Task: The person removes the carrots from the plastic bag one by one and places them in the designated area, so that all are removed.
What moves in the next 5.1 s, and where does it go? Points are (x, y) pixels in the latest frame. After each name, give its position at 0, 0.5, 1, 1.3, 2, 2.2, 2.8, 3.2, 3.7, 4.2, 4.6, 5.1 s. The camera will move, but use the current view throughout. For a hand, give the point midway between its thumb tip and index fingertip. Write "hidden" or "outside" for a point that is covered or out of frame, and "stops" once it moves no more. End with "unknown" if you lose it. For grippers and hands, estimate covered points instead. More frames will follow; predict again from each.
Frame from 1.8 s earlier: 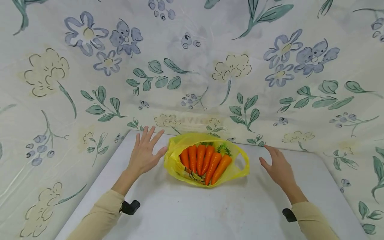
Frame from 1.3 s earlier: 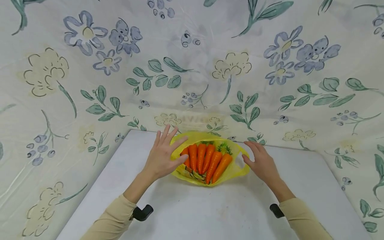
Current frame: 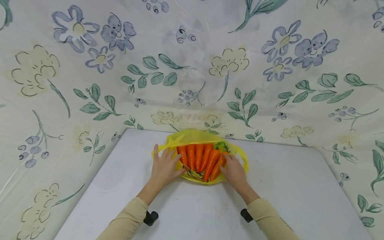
orange carrot with green top: (218, 166) (218, 166) (219, 164) (219, 164) (220, 163) (221, 163) (221, 162) (221, 165) (222, 169) (225, 172) (233, 164) (250, 157)
right hand: (212, 160) (211, 161) (211, 159) (211, 159) (214, 156) (215, 155) (214, 152) (212, 155) (212, 158) (214, 161) (223, 153) (240, 146)

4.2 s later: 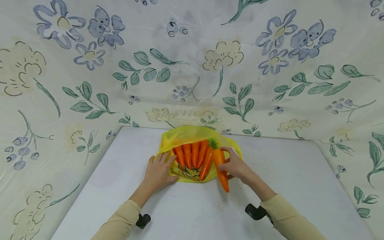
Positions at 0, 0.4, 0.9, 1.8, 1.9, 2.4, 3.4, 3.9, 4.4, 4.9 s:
orange carrot with green top: (221, 169) (229, 161) (246, 153) (257, 164) (256, 166) stops
right hand: (210, 158) (219, 150) (236, 142) (248, 155) (246, 157) (245, 159) (250, 155) (250, 152) (245, 149) (238, 148)

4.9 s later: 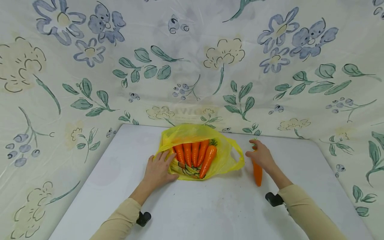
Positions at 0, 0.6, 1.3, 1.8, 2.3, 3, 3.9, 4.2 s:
right hand: (238, 147) (231, 141) (218, 140) (212, 139) (207, 146) (204, 151) (201, 153) (201, 153)

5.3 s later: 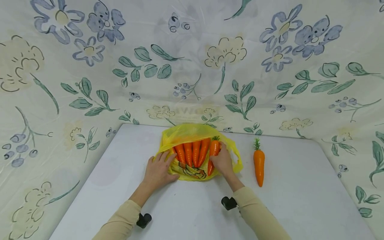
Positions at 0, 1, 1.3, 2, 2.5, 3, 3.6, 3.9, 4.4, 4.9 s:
orange carrot with green top: (213, 157) (211, 167) (211, 171) (215, 166) (239, 154) (268, 152) (272, 162) (271, 164) stops
right hand: (207, 149) (203, 158) (202, 161) (207, 156) (231, 144) (259, 143) (263, 153) (262, 156) stops

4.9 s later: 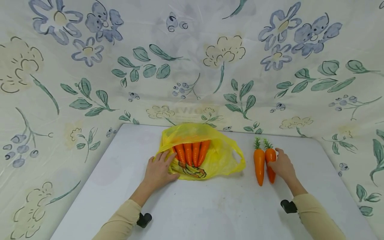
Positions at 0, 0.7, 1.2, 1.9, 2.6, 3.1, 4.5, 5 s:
right hand: (263, 156) (249, 142) (234, 138) (211, 134) (199, 137) (197, 145) (196, 149) (197, 150)

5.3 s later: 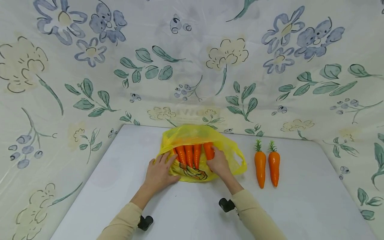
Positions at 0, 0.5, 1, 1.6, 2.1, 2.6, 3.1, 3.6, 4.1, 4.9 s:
orange carrot with green top: (210, 153) (211, 157) (210, 167) (215, 167) (227, 161) (249, 151) (274, 153) (289, 163) (289, 167) (294, 168)
right hand: (201, 154) (203, 160) (202, 170) (207, 170) (220, 163) (241, 153) (265, 155) (280, 164) (279, 170) (282, 167)

